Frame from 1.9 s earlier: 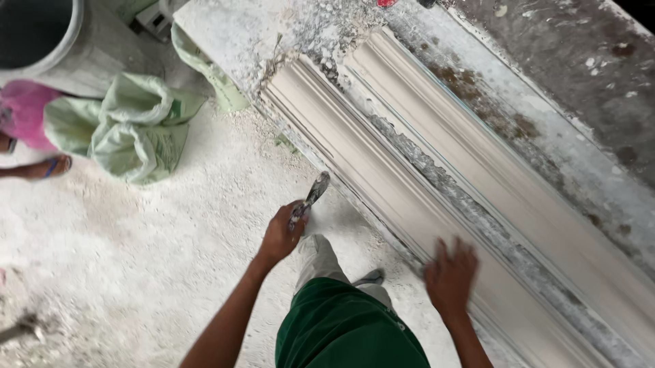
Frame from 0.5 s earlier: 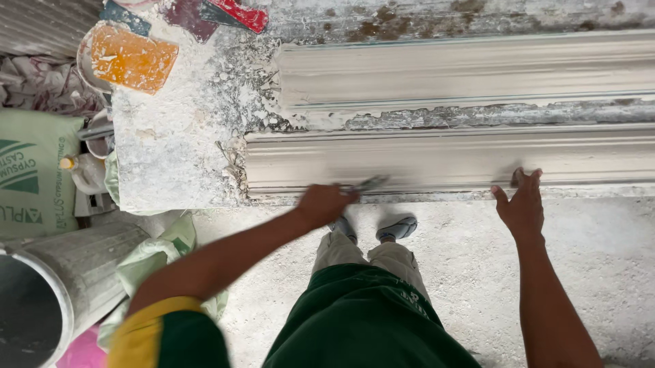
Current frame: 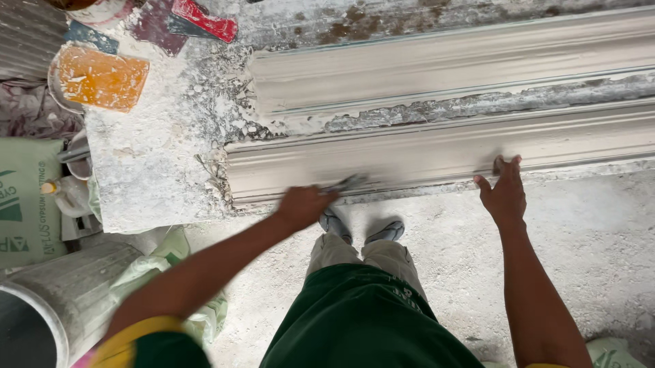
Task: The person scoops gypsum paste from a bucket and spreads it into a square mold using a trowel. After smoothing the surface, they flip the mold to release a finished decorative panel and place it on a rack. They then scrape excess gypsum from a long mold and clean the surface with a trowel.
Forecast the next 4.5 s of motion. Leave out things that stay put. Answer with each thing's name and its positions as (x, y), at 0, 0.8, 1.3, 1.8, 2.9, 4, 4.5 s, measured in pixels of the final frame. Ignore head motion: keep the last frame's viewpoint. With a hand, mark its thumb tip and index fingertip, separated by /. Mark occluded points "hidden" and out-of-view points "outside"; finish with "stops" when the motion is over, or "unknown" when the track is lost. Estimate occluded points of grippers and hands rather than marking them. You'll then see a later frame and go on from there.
small metal trowel: (344, 185) (349, 185) (365, 183) (433, 174) (451, 160) outside outside
left hand: (325, 207)/(337, 191) (329, 202)/(339, 192) (345, 204)/(355, 190) (417, 192)/(422, 187) (445, 177)/(450, 168) outside outside
right hand: (472, 176)/(501, 155) (473, 176)/(500, 155) (473, 175)/(502, 153) (476, 178)/(499, 154) (562, 170)/(587, 145) (628, 202)/(620, 200) outside

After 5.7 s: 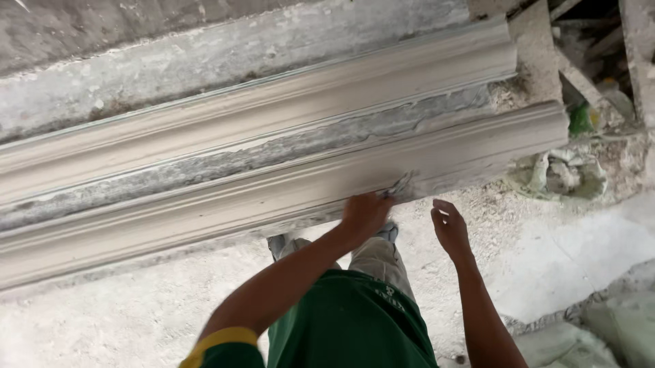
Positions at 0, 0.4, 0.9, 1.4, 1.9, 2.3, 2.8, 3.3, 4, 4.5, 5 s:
small metal trowel: (396, 187) (410, 185) (411, 190) (437, 179) (453, 169) (453, 169) (439, 174) (456, 167) (490, 164) (493, 164) (468, 194)
left hand: (380, 208)/(387, 204) (389, 203)/(398, 198) (404, 211)/(413, 201) (432, 196)/(438, 189) (438, 187)/(442, 179) (440, 188)/(441, 181) (437, 190)/(438, 185) (442, 189)/(446, 181) (464, 182)/(475, 174) (495, 182)/(504, 173) (462, 214)/(463, 202)
right hand: (434, 211)/(436, 202) (457, 197)/(455, 190) (496, 214)/(491, 208) (507, 179)/(495, 176) (521, 153)/(487, 159) (532, 159)/(497, 164) (520, 170)/(494, 174) (525, 177)/(502, 180) (531, 173)/(514, 172) (548, 157)/(531, 155) (533, 182)/(532, 189)

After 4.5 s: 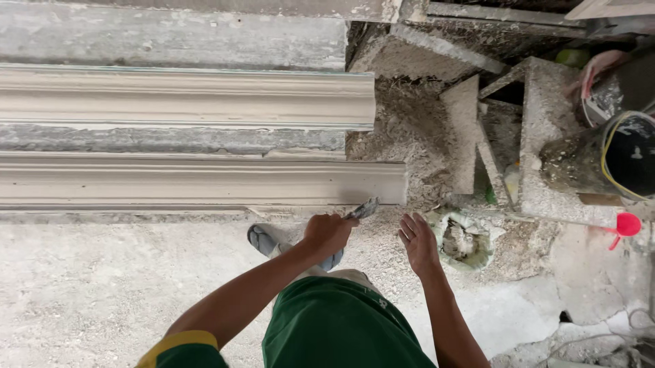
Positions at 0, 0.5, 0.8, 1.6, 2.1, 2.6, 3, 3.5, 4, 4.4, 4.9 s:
small metal trowel: (360, 212) (337, 235) (263, 222) (45, 291) outside outside outside outside outside outside outside
left hand: (355, 229)/(369, 223) (325, 252)/(332, 241) (266, 223)/(272, 223) (53, 304)/(61, 299) outside outside outside outside outside outside outside
right hand: (418, 219)/(413, 213) (403, 239)/(406, 246) (356, 256)/(358, 246) (136, 241)/(154, 244) outside outside outside outside outside outside outside

